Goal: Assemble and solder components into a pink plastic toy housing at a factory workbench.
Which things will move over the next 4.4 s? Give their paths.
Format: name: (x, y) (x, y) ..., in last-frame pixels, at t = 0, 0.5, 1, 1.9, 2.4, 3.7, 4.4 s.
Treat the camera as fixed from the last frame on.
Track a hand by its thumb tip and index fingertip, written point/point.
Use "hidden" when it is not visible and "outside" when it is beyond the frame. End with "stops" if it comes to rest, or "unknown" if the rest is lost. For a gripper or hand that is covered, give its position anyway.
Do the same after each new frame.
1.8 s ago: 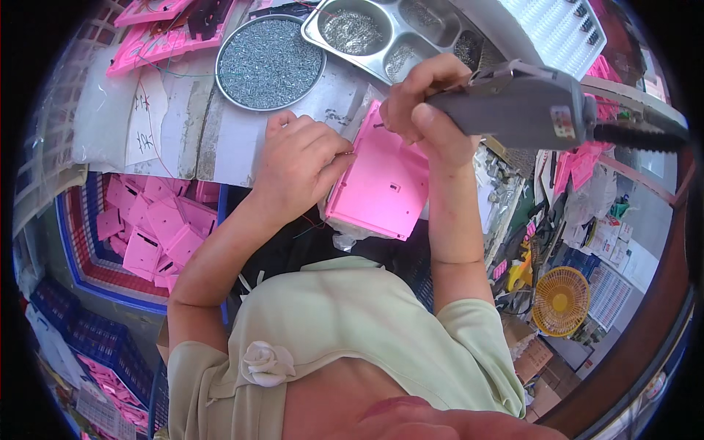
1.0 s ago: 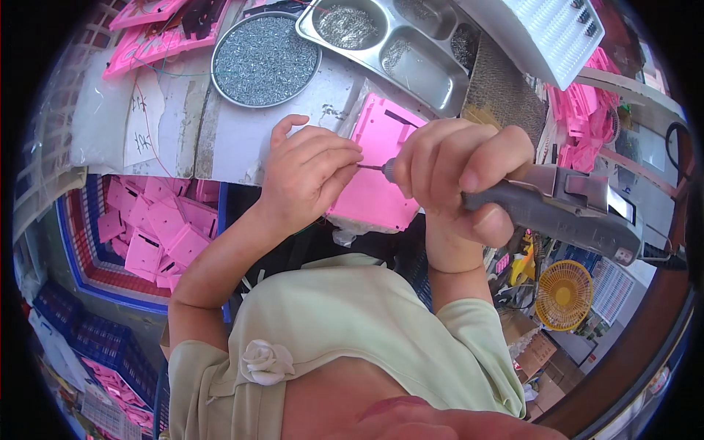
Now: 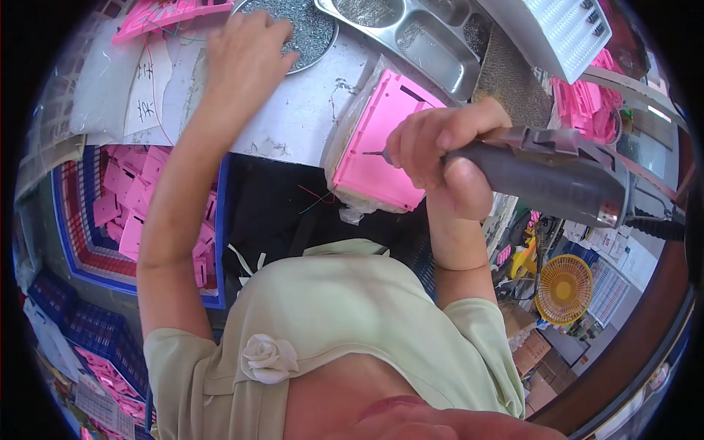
gray electric screwdriver: (528, 176) (486, 158) (515, 218) (507, 208) (560, 196) (589, 228) (606, 131)
closed pink toy housing: (385, 141) (385, 141) (385, 141) (396, 133) (400, 143) (143, 208) hidden
left hand: (299, 49)/(293, 34) (313, 59)/(303, 55) (341, 171)/(342, 160) (339, 167)/(365, 149) (393, 162)/(418, 147) (136, 234)/(137, 231) unknown
right hand: (460, 168)/(450, 136) (358, 153)/(384, 142) (454, 225)/(441, 168) (412, 211)/(422, 184) (509, 161)/(516, 150) (566, 218)/(565, 190) (554, 167)/(591, 161)

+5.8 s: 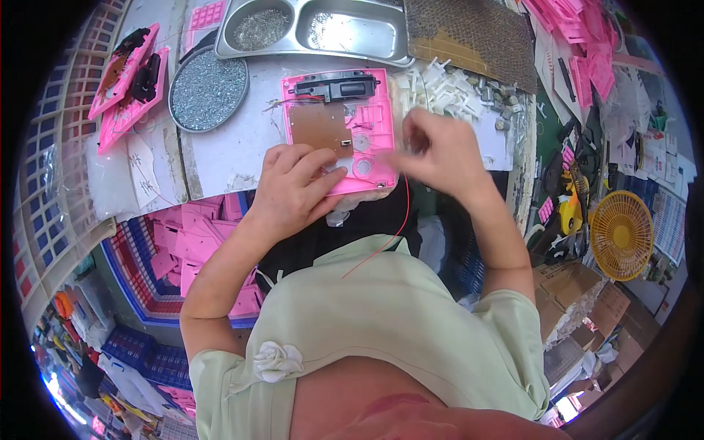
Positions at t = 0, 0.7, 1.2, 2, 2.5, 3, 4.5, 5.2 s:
white plastic plunger: hidden hidden hidden hidden hidden hidden (465, 160) (448, 135)
left hand: (334, 197)/(342, 173) (305, 190)/(305, 182) (307, 236)/(306, 223) (305, 202)/(306, 191) (305, 208)/(303, 198) (304, 202)/(302, 192) (323, 16)/(315, 11) (339, 29)/(345, 21)
right hand: (381, 155)/(408, 137) (343, 211)/(337, 174) (320, 205)/(313, 189) (397, 116)/(399, 104) unknown

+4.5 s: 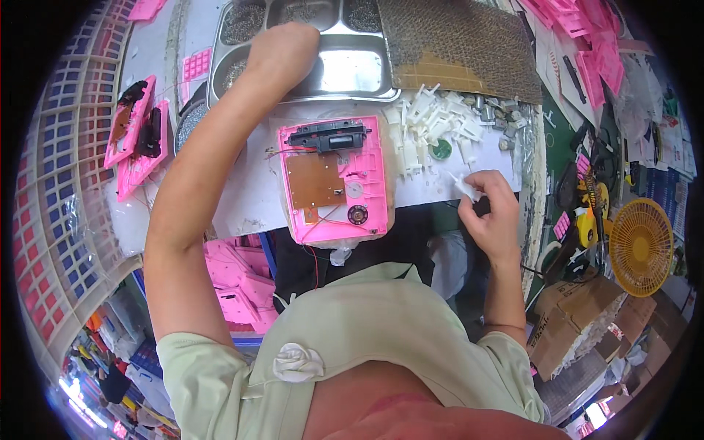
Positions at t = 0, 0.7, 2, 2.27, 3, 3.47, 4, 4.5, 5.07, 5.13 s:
white plastic plunger: (465, 188) (441, 169) (437, 207) (454, 204) (402, 198) (364, 188) (364, 190) (358, 189) (371, 189) (371, 189)
small metal spring: hidden (328, 66) (411, 196) (428, 191) (375, 194) (343, 185) (343, 185) hidden hidden hidden
left hand: (308, 50)/(300, 46) (324, 64)/(330, 54) (354, 199)/(358, 186) (366, 181)/(367, 173) (338, 188)/(340, 182) (331, 184)/(330, 179) (335, 184)/(332, 180) (336, 187)/(337, 178) (354, 214)/(358, 184) (373, 202)/(373, 173)
right hand: (468, 197)/(471, 182) (442, 178)/(445, 158) (432, 223)/(442, 201) (448, 216)/(461, 196) (408, 208)/(410, 190) (380, 199)/(370, 187) (378, 196)/(375, 183) (375, 201)/(371, 187) (498, 148)/(504, 136) (482, 157)/(488, 141)

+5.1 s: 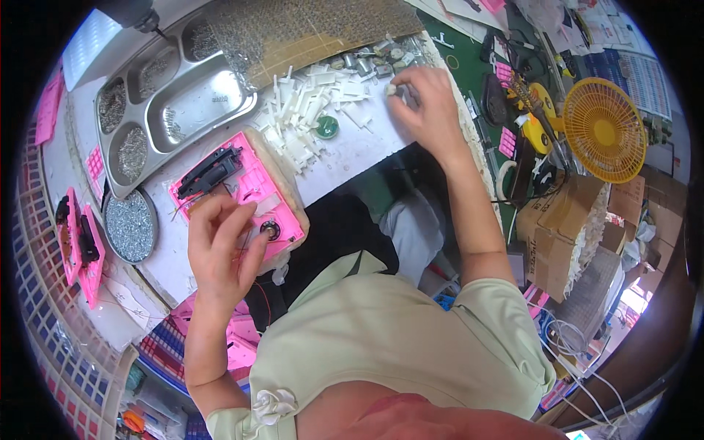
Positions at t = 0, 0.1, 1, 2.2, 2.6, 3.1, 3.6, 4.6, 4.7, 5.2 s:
small silver motor: (394, 90) (376, 100) (391, 159) (343, 116) (317, 151) (279, 211) (281, 215) (267, 234) (268, 232) (269, 167)
left hand: (266, 234)/(253, 206) (274, 216)/(258, 189) (349, 46)/(325, 43) (325, 44)/(315, 41) (251, 219)/(252, 209) (275, 237)/(263, 219) (278, 240)/(255, 215) (268, 241)/(255, 236) (266, 239)/(252, 233) (275, 224)/(261, 203)
right hand: (394, 96)/(395, 81) (376, 114)/(375, 95) (394, 183)/(372, 143) (349, 130)/(336, 104) (338, 123)/(320, 109) (286, 231)/(264, 197) (286, 233)/(265, 200) (289, 240)/(269, 236) (291, 235)/(269, 231) (283, 173)/(271, 154)

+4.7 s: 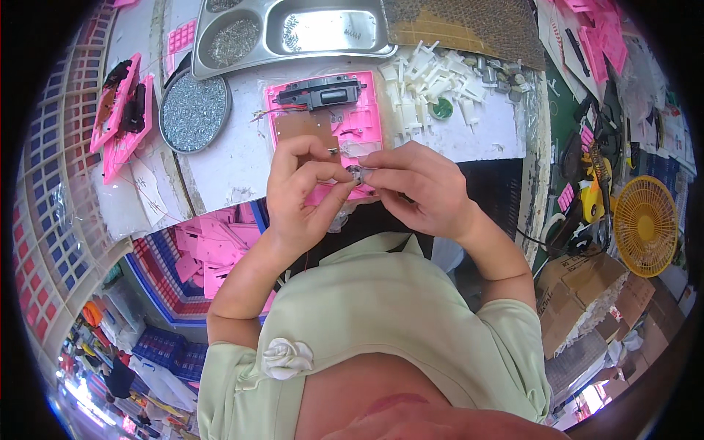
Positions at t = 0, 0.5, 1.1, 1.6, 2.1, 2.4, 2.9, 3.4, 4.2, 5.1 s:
small silver motor: (359, 175) (382, 116) (364, 121) hidden hidden hidden hidden hidden hidden hidden
left hand: (347, 182)/(341, 169) (357, 173)/(356, 146) (290, 137)/(287, 129) (296, 143)/(290, 140) (294, 142)/(288, 135) (294, 137)/(288, 129) (293, 135)/(271, 102) (289, 123)/(287, 114) (271, 132)/(259, 113) (327, 131)/(322, 118)
right hand: (377, 188)/(370, 174) (392, 129)/(392, 106) (374, 131)/(371, 110) (325, 130)/(305, 118) (320, 130)/(312, 120) (312, 123)/(303, 113) (330, 113)/(322, 106) (336, 121)/(333, 113) (330, 118)/(323, 109) (355, 115)/(357, 110)

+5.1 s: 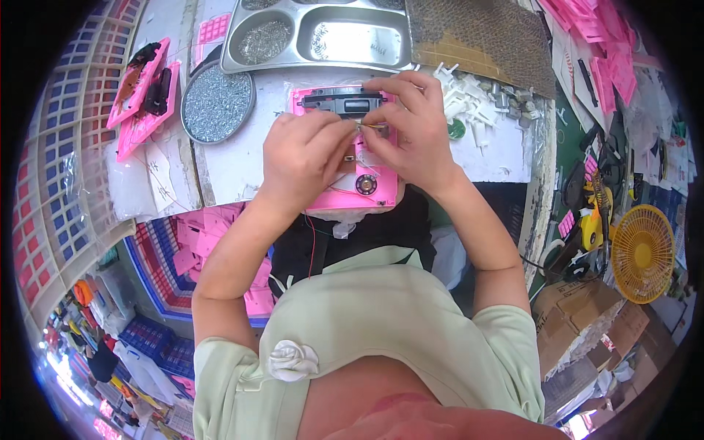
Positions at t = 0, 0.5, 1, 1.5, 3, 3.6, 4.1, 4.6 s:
left hand: (344, 139)/(342, 126) (348, 142)/(354, 116) (361, 124)/(366, 119) (354, 129)/(357, 126) (370, 139)/(368, 135) stops
right hand: (373, 127)/(375, 122) (382, 130)/(389, 126) (378, 129)/(384, 123) (564, 220)/(568, 217) (440, 193)/(451, 176) stops

